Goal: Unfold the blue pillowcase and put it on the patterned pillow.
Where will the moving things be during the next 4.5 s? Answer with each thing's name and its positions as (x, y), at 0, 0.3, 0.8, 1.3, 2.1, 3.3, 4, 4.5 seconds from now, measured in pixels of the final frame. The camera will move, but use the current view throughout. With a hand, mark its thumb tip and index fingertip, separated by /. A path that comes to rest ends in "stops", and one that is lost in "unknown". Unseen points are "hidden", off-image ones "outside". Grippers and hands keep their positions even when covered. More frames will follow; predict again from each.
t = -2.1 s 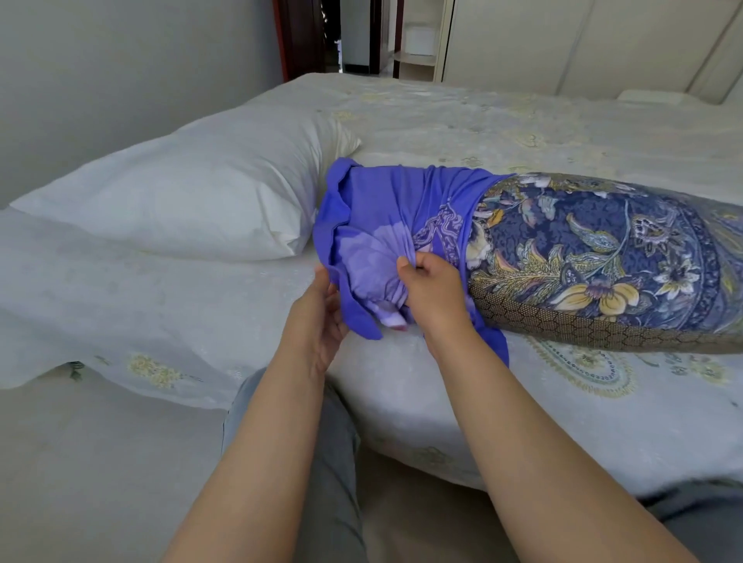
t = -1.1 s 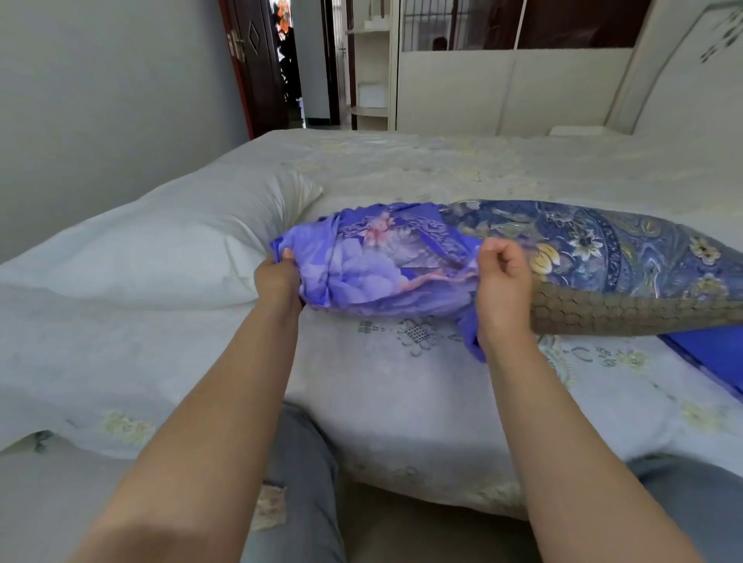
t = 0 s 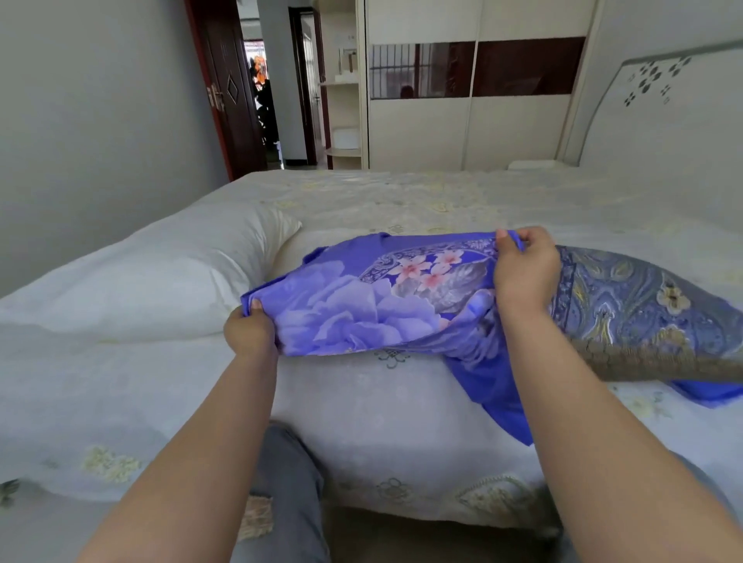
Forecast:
blue floral pillowcase: (395, 296) (373, 309) (364, 288) (359, 276) (441, 245) (438, 239) (418, 246) (446, 244)
paisley patterned pillow: (563, 304) (544, 327) (516, 337) (477, 366) (448, 365) (440, 389) (432, 393) (444, 384)
left hand: (255, 304)/(264, 309) (262, 292)/(268, 307) (364, 242)/(356, 234) (442, 315)/(401, 278) (440, 280)/(431, 253) (362, 301)/(354, 301) (404, 317)/(406, 296) (388, 300)/(395, 273)
right hand: (503, 229)/(504, 246) (472, 270)/(471, 270) (387, 292)/(384, 304) (440, 265)/(447, 249) (493, 277)/(483, 269) (437, 324)/(467, 341) (451, 302)/(440, 273) (441, 308)/(444, 289)

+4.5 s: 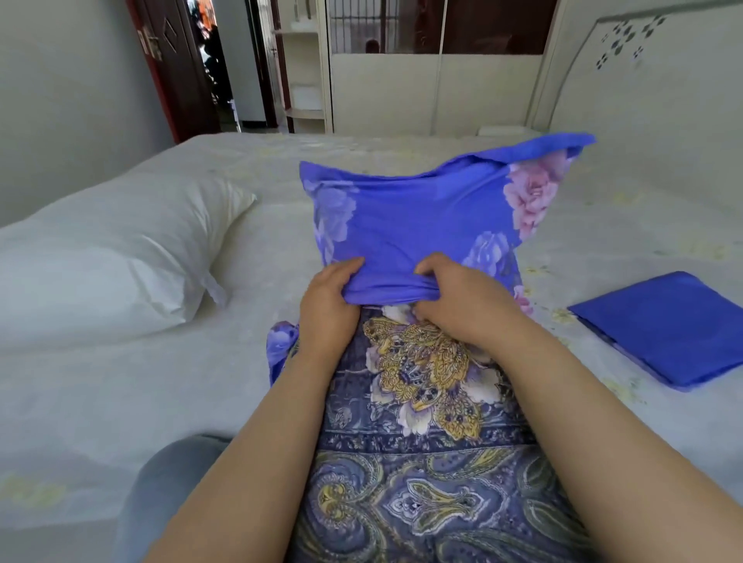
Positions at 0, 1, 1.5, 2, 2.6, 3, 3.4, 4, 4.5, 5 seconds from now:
blue floral pillowcase: (418, 226) (415, 234) (424, 206) (428, 217) (413, 223) (397, 233) (393, 236) (378, 238) (327, 253) (344, 251)
paisley patterned pillow: (418, 389) (418, 386) (427, 364) (431, 357) (390, 348) (381, 349) (390, 356) (387, 365) (382, 387) (370, 385)
left hand: (352, 292)/(360, 260) (350, 295)/(352, 293) (428, 267)/(449, 230) (452, 281)/(445, 259) (473, 118)/(454, 149) (451, 171)/(451, 170) (428, 170)/(421, 182) (371, 157)/(373, 168) (306, 142)/(302, 154) (340, 158)/(336, 174)
right hand: (413, 303)/(417, 280) (450, 304)/(458, 318) (476, 274)/(465, 252) (494, 276)/(485, 275) (433, 272)/(428, 225) (438, 260)/(427, 241) (463, 267)/(452, 230) (482, 250)/(479, 240) (446, 296)/(440, 290) (417, 279)/(394, 273)

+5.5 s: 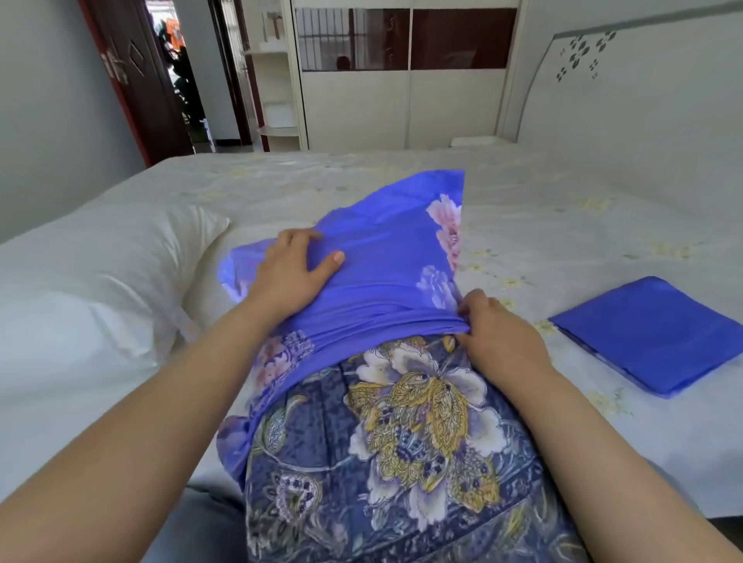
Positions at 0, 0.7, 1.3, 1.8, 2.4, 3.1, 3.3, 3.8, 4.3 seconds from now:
blue floral pillowcase: (366, 273) (328, 272) (320, 258) (389, 234) (391, 274) (399, 254) (405, 252) (359, 265) (375, 278)
paisley patterned pillow: (389, 418) (360, 435) (347, 429) (390, 400) (420, 402) (422, 401) (408, 412) (403, 416) (401, 433)
left hand: (344, 257)/(319, 239) (277, 341)/(261, 297) (297, 323)/(255, 276) (316, 283)/(319, 281) (357, 310)/(347, 312) (329, 305)/(325, 322) (317, 328)/(292, 352) (336, 344)/(352, 316) (332, 382)/(312, 387)
right hand: (457, 320)/(464, 305) (315, 341)/(309, 325) (330, 312)/(307, 296) (335, 297)/(333, 294) (315, 239)/(324, 241) (352, 149)/(379, 181) (366, 128)/(392, 150) (340, 174)/(357, 189) (348, 130)/(369, 145)

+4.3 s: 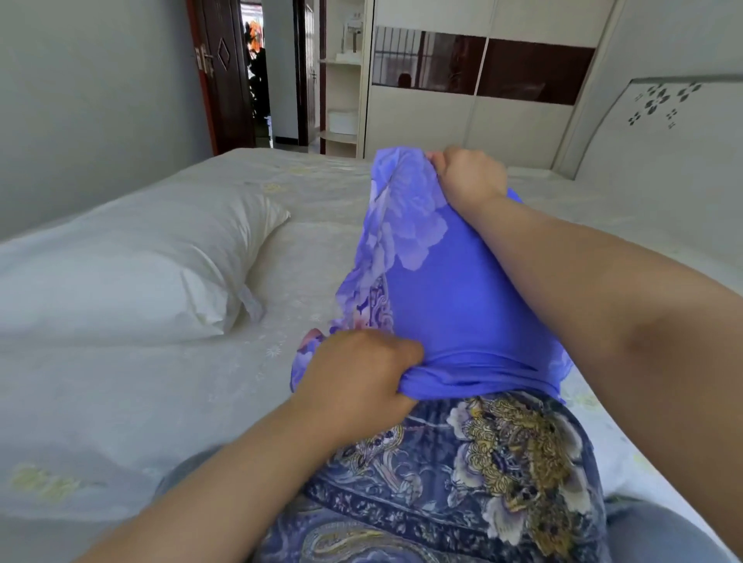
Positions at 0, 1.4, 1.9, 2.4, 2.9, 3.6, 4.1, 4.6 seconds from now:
blue floral pillowcase: (447, 290) (411, 235) (422, 250) (385, 194) (334, 203) (387, 248) (424, 275) (409, 278)
paisley patterned pillow: (453, 441) (432, 390) (429, 395) (407, 362) (401, 372) (417, 413) (425, 437) (410, 424)
left hand: (406, 377)/(387, 378) (408, 269)/(402, 274) (422, 315)/(386, 322) (451, 206)/(462, 183) (414, 200)/(391, 212) (436, 327)/(419, 303) (406, 340)/(414, 326) (301, 325)/(301, 328)
right hand: (438, 149)/(452, 165) (422, 280)/(436, 269) (504, 331)/(509, 320) (469, 253)/(462, 242) (488, 295)/(486, 288) (479, 312)/(469, 301) (443, 403)/(486, 389) (470, 362)/(481, 368)

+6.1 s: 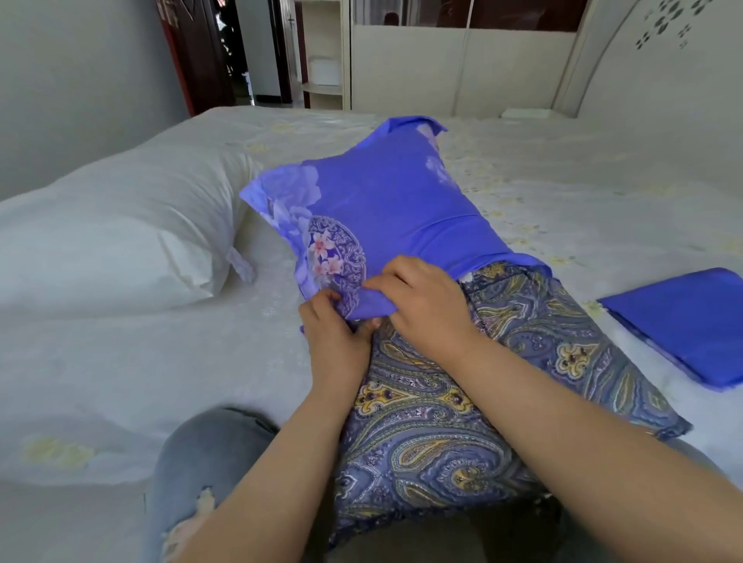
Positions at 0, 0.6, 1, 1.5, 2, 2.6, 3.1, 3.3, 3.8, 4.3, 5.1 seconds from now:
blue floral pillowcase: (383, 215) (384, 234) (428, 193) (442, 183) (432, 208) (447, 199) (442, 213) (439, 214) (479, 216) (522, 229) (466, 193)
paisley patterned pillow: (447, 366) (452, 341) (440, 299) (452, 297) (447, 314) (459, 326) (461, 319) (465, 321) (465, 308) (469, 310) (455, 305)
left hand: (373, 323)/(340, 298) (364, 312)/(343, 288) (362, 248)/(350, 241) (455, 225)/(447, 208) (355, 263)/(350, 241) (373, 264)/(374, 281) (459, 277)/(422, 280) (496, 315)/(452, 253) (426, 268)/(406, 221) (424, 265)/(429, 247) (466, 255)/(465, 246)
right hand: (390, 295)/(370, 282) (538, 265)/(535, 264) (555, 214)/(549, 239) (517, 224)/(509, 221) (560, 269)/(559, 262) (581, 284)/(570, 278) (586, 272)/(564, 273) (570, 266)/(554, 269) (536, 256)/(527, 266) (532, 291)/(555, 313) (504, 278)/(506, 232)

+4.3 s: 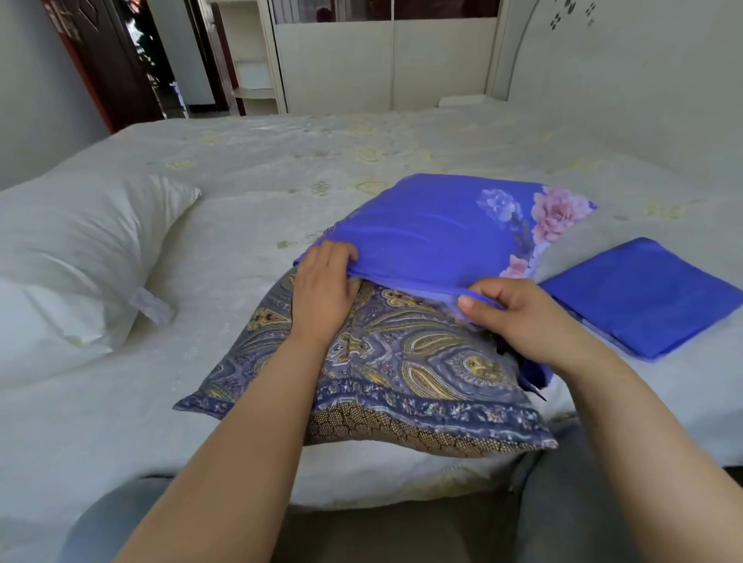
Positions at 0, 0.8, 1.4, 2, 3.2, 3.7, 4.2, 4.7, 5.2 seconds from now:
blue floral pillowcase: (435, 232) (375, 201) (371, 217) (411, 135) (393, 189) (365, 217) (387, 222) (378, 193) (415, 227)
paisley patterned pillow: (395, 325) (382, 321) (370, 320) (416, 261) (403, 295) (414, 324) (419, 306) (408, 291) (421, 311)
left hand: (347, 280)/(350, 260) (385, 267)/(382, 257) (296, 274)/(292, 281) (351, 298)/(359, 270) (357, 230)/(358, 236) (428, 347)/(386, 243) (420, 279)/(396, 259) (429, 259)/(386, 180) (422, 277)/(428, 247)
right hand: (451, 300)/(474, 321) (427, 285)/(423, 236) (392, 259)/(405, 255) (455, 146)/(459, 130) (384, 224)/(402, 199) (464, 223)/(462, 208) (501, 243)/(492, 231) (464, 224)/(446, 213) (549, 302)/(532, 286)

